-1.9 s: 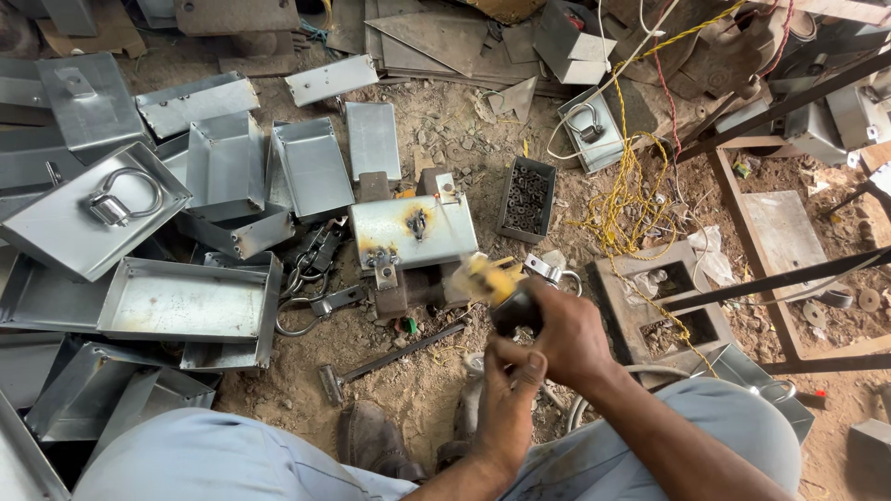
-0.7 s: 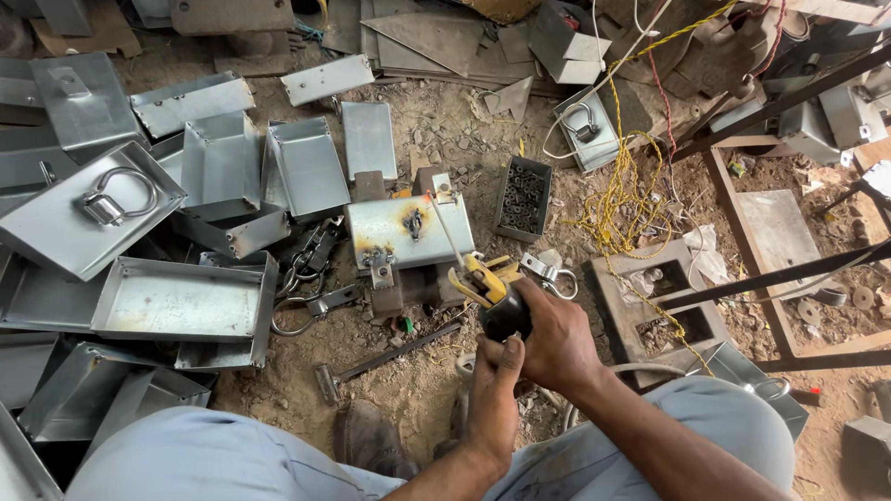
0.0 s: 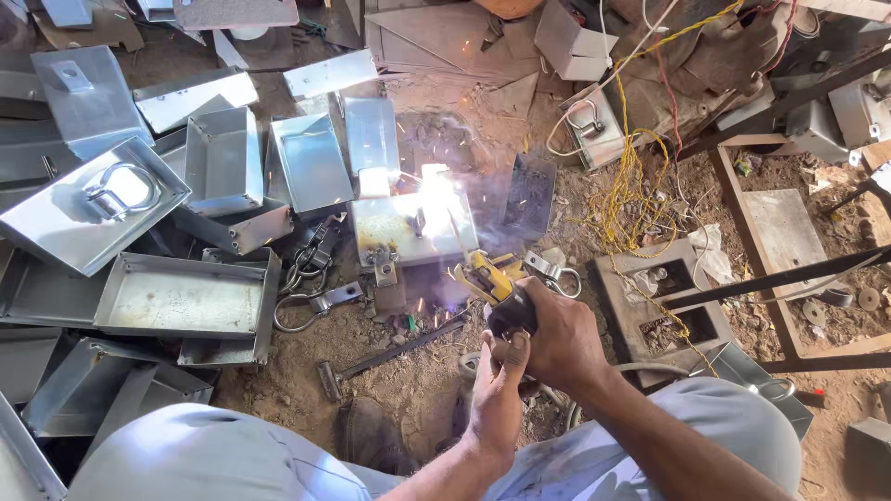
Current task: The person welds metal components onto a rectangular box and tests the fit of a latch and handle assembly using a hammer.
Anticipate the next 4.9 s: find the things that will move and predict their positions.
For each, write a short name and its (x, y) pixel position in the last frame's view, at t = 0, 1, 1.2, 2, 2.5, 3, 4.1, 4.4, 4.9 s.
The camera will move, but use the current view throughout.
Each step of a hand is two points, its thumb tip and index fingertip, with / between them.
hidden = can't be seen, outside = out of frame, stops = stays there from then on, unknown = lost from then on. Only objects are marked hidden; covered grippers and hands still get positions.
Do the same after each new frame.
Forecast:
yellow and black electrode holder: (504, 301) (505, 303) (510, 302) (532, 303) (529, 304) (530, 302) (544, 280) stops
left hand: (514, 336)/(504, 325) (517, 341)/(517, 329) (519, 341)/(520, 326) (545, 355)/(544, 362) (542, 354)/(539, 343) (545, 350)/(542, 345) (550, 351)/(528, 321) (541, 354)/(522, 313) (549, 353)/(530, 322)
right hand: (490, 339)/(514, 293) (490, 343)/(516, 291) (495, 340)/(520, 287) (508, 342)/(542, 298) (506, 337)/(533, 301) (506, 337)/(536, 291) (512, 314)/(544, 287) (512, 311)/(544, 283) (513, 316)/(543, 290)

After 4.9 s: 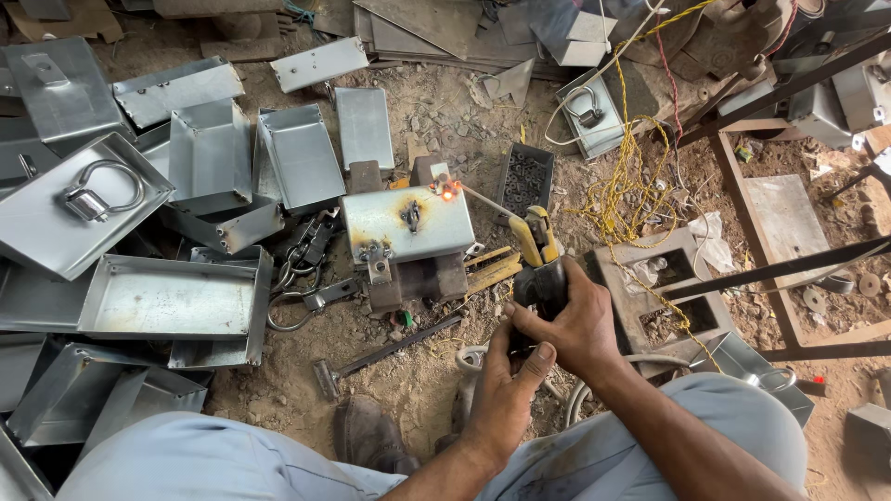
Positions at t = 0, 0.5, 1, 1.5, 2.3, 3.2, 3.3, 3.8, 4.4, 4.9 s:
yellow and black electrode holder: (540, 274) (536, 271) (533, 271) (534, 274) (552, 269) (546, 270) (549, 279) (596, 299) (612, 315) (541, 370)
left hand: (547, 346)/(527, 314) (543, 342)/(532, 316) (542, 342)/(533, 313) (541, 345)/(532, 314) (545, 347)/(526, 315) (498, 340)/(510, 327) (492, 343)/(507, 325) (550, 412)/(529, 357) (415, 390)/(407, 310) (378, 350)/(371, 297)
right hand: (510, 308)/(540, 282) (503, 306)/(537, 281) (504, 308)/(538, 283) (504, 310)/(537, 279) (516, 306)/(548, 271) (510, 301)/(535, 272) (513, 309)/(538, 278) (543, 314)/(575, 290) (609, 265)/(599, 273) (550, 331)/(547, 341)

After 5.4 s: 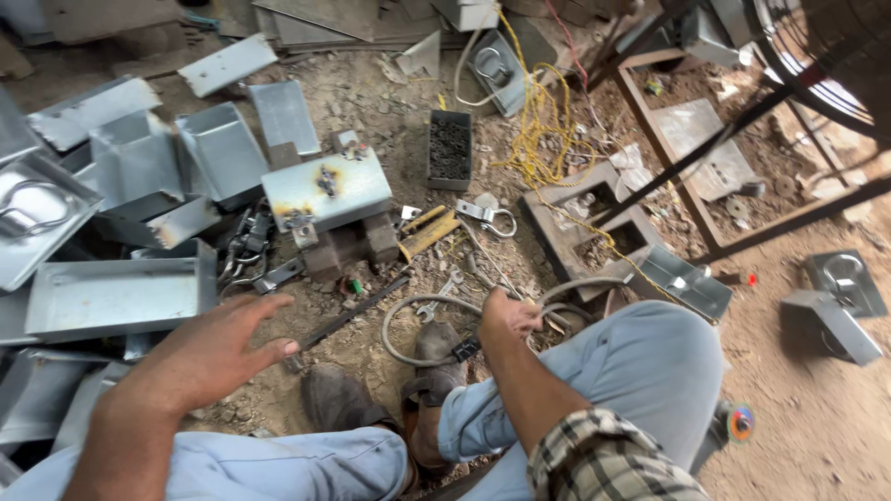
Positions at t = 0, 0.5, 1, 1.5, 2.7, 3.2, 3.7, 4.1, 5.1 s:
metal box with weld marks and tabs: (327, 189) (327, 189) (327, 189) (324, 197) (618, 229) (808, 381) (792, 341) stops
left hand: (294, 348)/(285, 298) (286, 357)/(278, 307) (288, 354)/(283, 305) (290, 353)/(285, 301) (298, 356)/(302, 312) unknown
right hand: (497, 291)/(535, 306) (453, 182)/(445, 180) (405, 161)/(387, 185) (407, 163)/(388, 179) (660, 224)/(652, 208) outside outside (601, 289)/(574, 252) (478, 321)/(452, 284)

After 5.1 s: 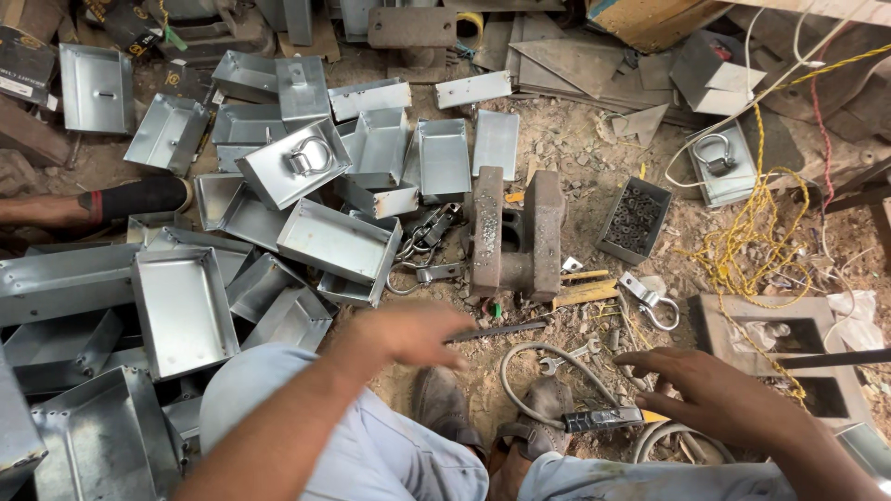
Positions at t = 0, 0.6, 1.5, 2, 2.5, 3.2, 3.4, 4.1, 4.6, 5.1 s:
metal box with ring handle: (295, 163) (301, 167) (492, 305) (581, 333) (556, 302) (542, 298) (544, 298) (534, 307) (527, 316) (495, 287)
left hand: (463, 365)/(469, 325) (280, 149)/(273, 141) (477, 231)/(471, 243) (587, 318)/(596, 305) (562, 390)/(563, 363) (578, 433)/(558, 343) (585, 419)/(558, 341) (479, 276)/(452, 224) (484, 292)/(470, 252) (437, 285)/(432, 228)
right hand: (635, 402)/(617, 354) (598, 389)/(579, 353) (570, 371)/(576, 289) (592, 364)/(589, 335) (589, 359)/(589, 329) (579, 356)/(584, 322) (581, 357)/(587, 319) (584, 360)/(586, 308) (591, 352)/(579, 311) (561, 338)/(549, 335)

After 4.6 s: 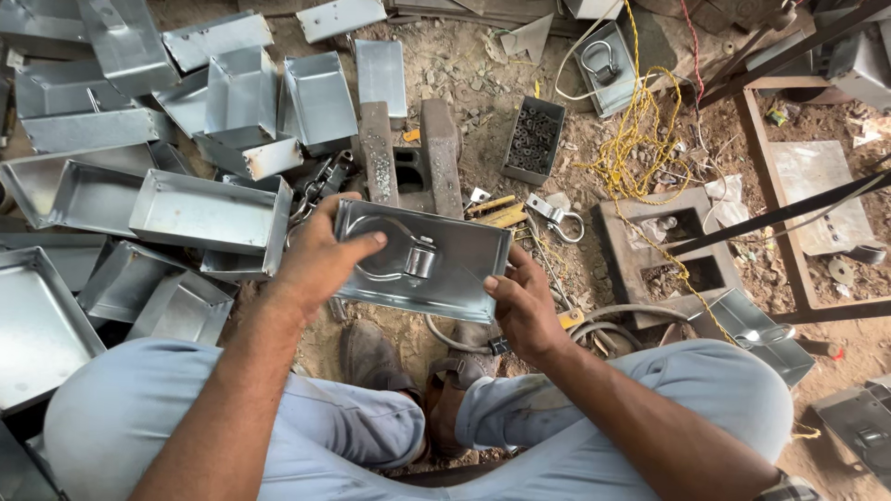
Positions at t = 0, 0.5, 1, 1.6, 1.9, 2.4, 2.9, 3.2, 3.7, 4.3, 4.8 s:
metal box with ring handle: (420, 260) (388, 233) (334, 202) (320, 190) (327, 196) (391, 225) (400, 230) (405, 226) (404, 230) (413, 225) (416, 229)
hammer with dark metal handle: (338, 309) (338, 309) (365, 279) (374, 262) (429, 288) (460, 261) (411, 239) (410, 177) (377, 195) (473, 130) (428, 144)
left hand: (377, 241)/(358, 198) (323, 241)/(307, 176) (277, 224)/(233, 153) (265, 216)/(215, 147) (277, 217)/(224, 154) (348, 224)/(332, 168) (353, 230)/(345, 168) (355, 234)/(344, 167) (362, 236)/(346, 169) (366, 231)/(349, 164) (363, 239)/(347, 168)
right hand: (491, 285)/(480, 244) (469, 274)/(459, 271) (393, 295)/(382, 287) (393, 281)/(386, 271) (504, 268)/(499, 256) (505, 263)/(498, 242) (494, 258)/(473, 228) (514, 235)/(493, 225) (501, 247)/(475, 214) (587, 217)/(591, 173) (560, 220)/(557, 179)

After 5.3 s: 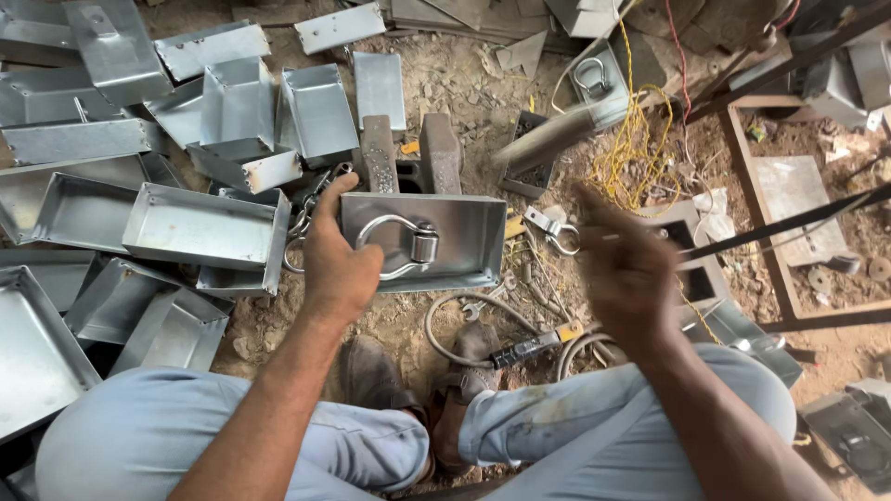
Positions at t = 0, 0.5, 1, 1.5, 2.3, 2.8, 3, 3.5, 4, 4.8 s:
metal box with ring handle: (422, 242) (433, 245) (450, 260) (427, 240) (452, 262) (447, 269) (447, 260) (449, 259) (444, 261) (453, 255)
hammer with dark metal handle: (576, 188) (575, 205) (543, 284) (506, 270) (544, 290) (536, 290) (534, 286) (535, 287) (528, 284) (540, 282)
left hand: (372, 254)/(356, 181) (381, 262)/(366, 186) (395, 273)/(388, 197) (372, 254)/(358, 185) (398, 265)/(383, 193) (401, 263)/(433, 203) (379, 252)/(391, 186) (380, 242)/(398, 187) (400, 240)/(438, 206) (398, 252)/(395, 222)
right hand: (580, 245)/(572, 215) (558, 244)/(578, 192) (523, 273)/(514, 239) (528, 283)/(519, 250) (508, 274)/(518, 264) (501, 279)/(514, 270) (506, 280)/(509, 255) (504, 281)/(509, 248) (494, 285)/(513, 250) (501, 277)/(520, 243)

